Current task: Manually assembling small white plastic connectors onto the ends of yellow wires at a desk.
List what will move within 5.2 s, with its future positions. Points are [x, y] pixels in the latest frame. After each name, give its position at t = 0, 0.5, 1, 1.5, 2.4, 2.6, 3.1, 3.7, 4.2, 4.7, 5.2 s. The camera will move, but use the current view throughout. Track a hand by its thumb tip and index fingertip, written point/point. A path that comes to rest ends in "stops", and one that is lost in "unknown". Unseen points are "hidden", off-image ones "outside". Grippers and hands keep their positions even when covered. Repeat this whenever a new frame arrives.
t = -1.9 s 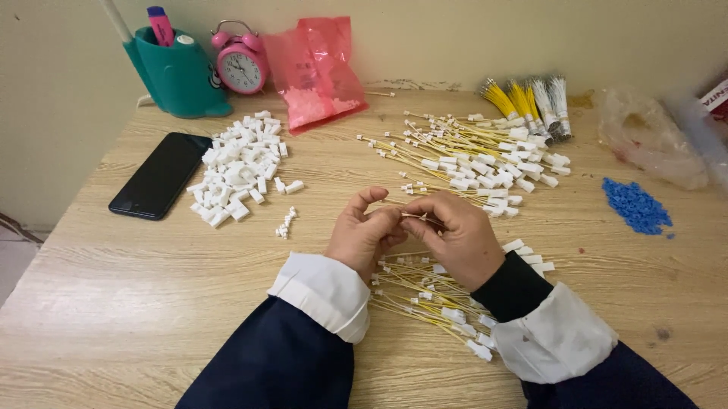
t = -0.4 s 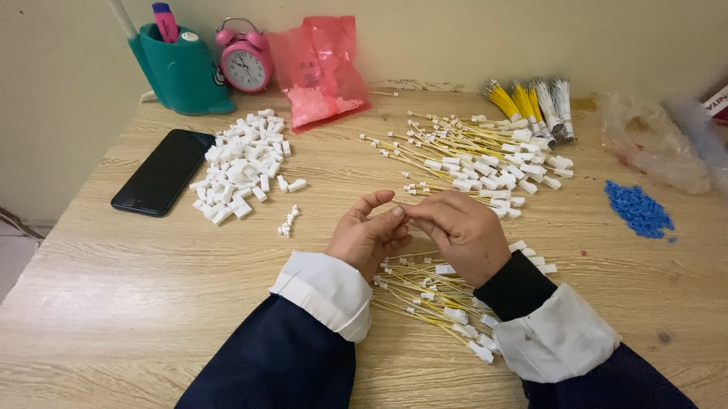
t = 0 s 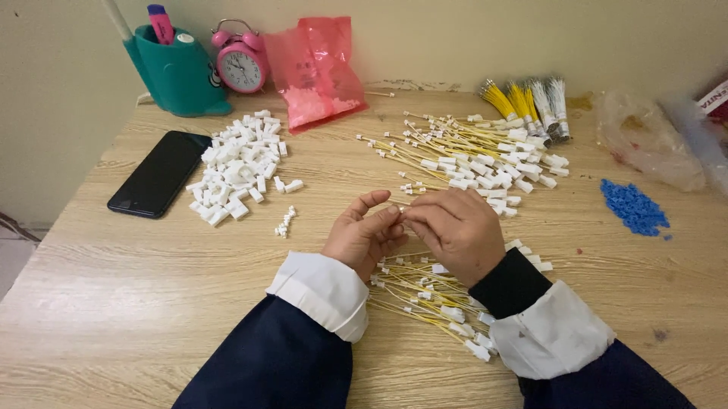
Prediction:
left hand: [395, 211]/[386, 198] [398, 210]/[399, 201] [404, 215]/[407, 205] [410, 222]/[415, 212] [406, 208]/[407, 210] [405, 206]/[406, 210] [408, 214]/[407, 216] [408, 216]/[410, 217] [406, 213]/[408, 215] [409, 217]/[410, 217] [401, 208]/[403, 204]
right hand: [407, 217]/[406, 215] [423, 209]/[421, 201] [426, 215]/[422, 207] [420, 208]/[412, 211] [414, 213]/[409, 211] [413, 211]/[407, 210] [418, 212]/[408, 207] [417, 214]/[406, 212] [415, 215]/[405, 210] [419, 219]/[409, 214] [424, 215]/[414, 206]

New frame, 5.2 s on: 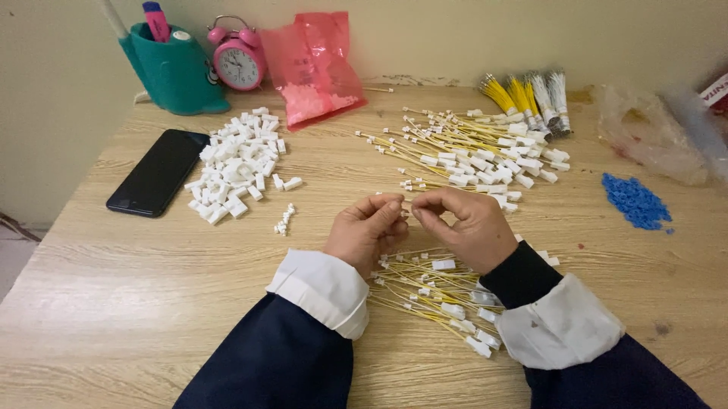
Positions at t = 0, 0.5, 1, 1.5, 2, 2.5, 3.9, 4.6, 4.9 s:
yellow wire with white connectors: [409, 212] [413, 212] [411, 213] [412, 215] [416, 216] [424, 250] hidden hidden hidden
yellow wire with white connectors: hidden hidden hidden hidden hidden hidden [444, 206] [438, 219] [441, 222]
left hand: [399, 204]/[400, 200] [401, 209]/[399, 198] [402, 212]/[397, 195] [403, 214]/[397, 192] [407, 217]/[400, 190] [389, 201]/[382, 189] [396, 209]/[403, 203] [392, 206]/[389, 208] [392, 208]/[391, 210]
right hand: [421, 210]/[411, 201] [414, 213]/[409, 208] [410, 214]/[404, 215] [418, 217]/[408, 211] [420, 215]/[411, 206] [439, 244]/[440, 239] [469, 205]/[467, 213] [591, 249]/[590, 238] [578, 244]/[578, 241]

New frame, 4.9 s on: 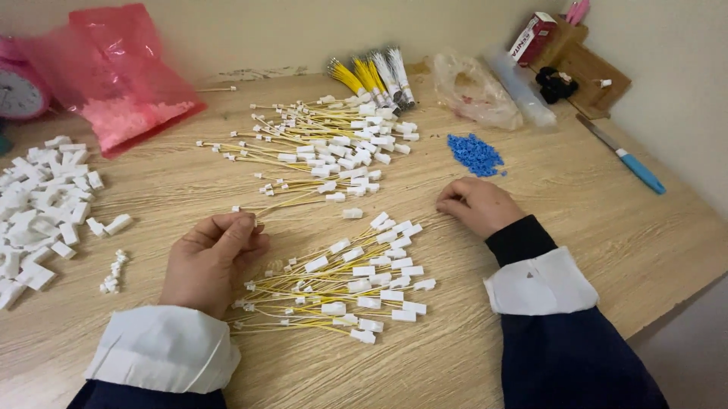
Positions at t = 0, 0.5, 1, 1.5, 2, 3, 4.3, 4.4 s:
yellow wire with white connectors: [305, 219] [305, 220] [306, 219] [308, 221] [278, 213] [275, 220] stops
thin white wire: [425, 218] [425, 218] [424, 217] [428, 221] [277, 211] [276, 216] hidden hidden
left hand: [246, 220]/[248, 222] [249, 221]/[250, 224] [249, 221]/[250, 222] [255, 223]/[255, 220] [265, 223]/[267, 211] [270, 224]/[261, 211] [260, 227]/[248, 204] [260, 226]/[248, 205]
right hand: [437, 204]/[438, 201] [461, 207]/[443, 212] [441, 207]/[438, 201] [433, 193]/[433, 193] [278, 222]/[276, 210] [279, 225]/[252, 192] [267, 222]/[258, 218] [266, 224]/[258, 218]

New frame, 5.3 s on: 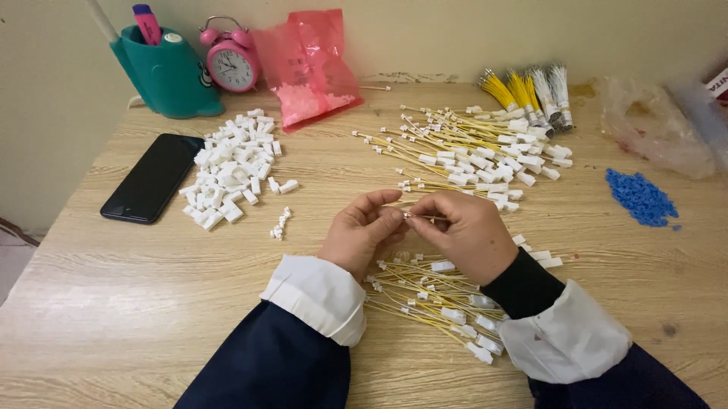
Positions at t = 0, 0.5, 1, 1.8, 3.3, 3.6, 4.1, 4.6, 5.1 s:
yellow wire with white connectors: [419, 216] [413, 216] [411, 215] [410, 213] [434, 210] [434, 210] hidden hidden hidden
yellow wire with white connectors: hidden hidden hidden hidden hidden [435, 253] [452, 215] [459, 205] [458, 206]
left hand: [403, 216]/[396, 197] [400, 213]/[393, 194] [403, 213]/[393, 195] [397, 211]/[389, 189] [387, 204]/[382, 194] [398, 213]/[395, 190] [393, 209]/[409, 211] [393, 211]/[400, 202] [392, 213]/[399, 205]
right hand: [414, 221]/[412, 214] [414, 218]/[412, 214] [414, 222]/[412, 219] [411, 217]/[402, 208] [473, 257]/[457, 245] [466, 255]/[461, 243] [505, 220]/[501, 207] [517, 209]/[514, 196] [516, 209]/[512, 199]

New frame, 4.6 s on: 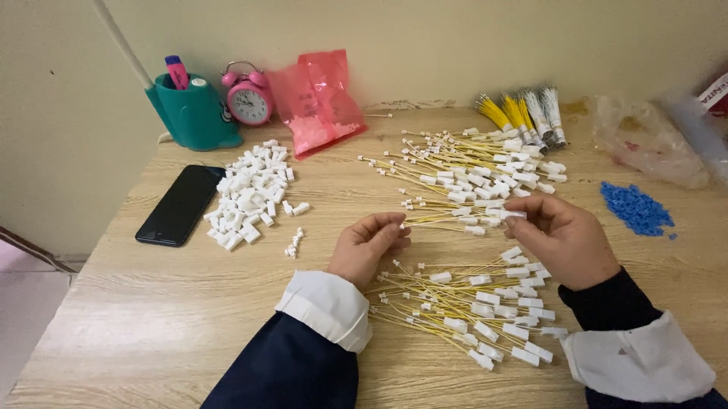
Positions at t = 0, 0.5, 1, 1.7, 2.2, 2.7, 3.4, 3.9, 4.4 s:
yellow wire with white connectors: [457, 220] [456, 221] [454, 225] [432, 239] [431, 225] [438, 227] [441, 226] [418, 228] [418, 229]
thin white wire: hidden hidden hidden [565, 264] [556, 267] [561, 269] [522, 209] [413, 218] [414, 220]
left hand: [396, 227]/[403, 219] [396, 229]/[402, 221] [399, 233]/[400, 220] [383, 226]/[388, 218] [381, 224]/[385, 215] [391, 225]/[395, 219] [396, 230]/[400, 223] [398, 232]/[400, 220] [402, 234]/[405, 224]
right hand: [511, 222]/[507, 210] [509, 222]/[506, 213] [507, 227]/[506, 222] [591, 250]/[592, 242] [567, 265]/[566, 262] [575, 266]/[580, 270] [533, 216]/[530, 204] [423, 231]/[416, 220] [425, 232]/[422, 226]

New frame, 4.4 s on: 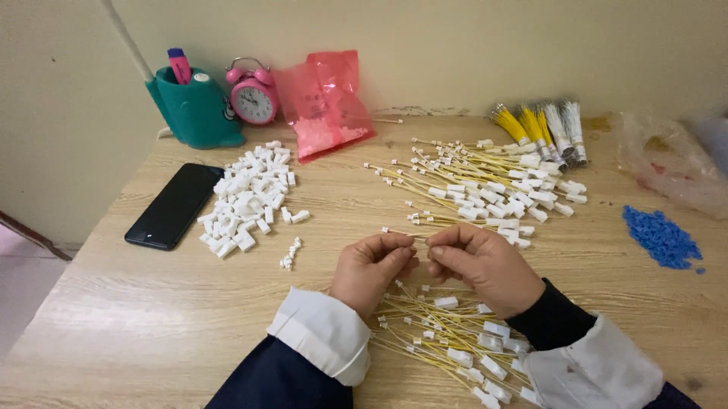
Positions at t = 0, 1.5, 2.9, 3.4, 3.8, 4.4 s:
left hand: [409, 252]/[413, 241] [424, 261]/[415, 233] [414, 256]/[404, 231] stops
right hand: [434, 252]/[430, 245] [432, 255]/[411, 222] [429, 261]/[421, 258] stops

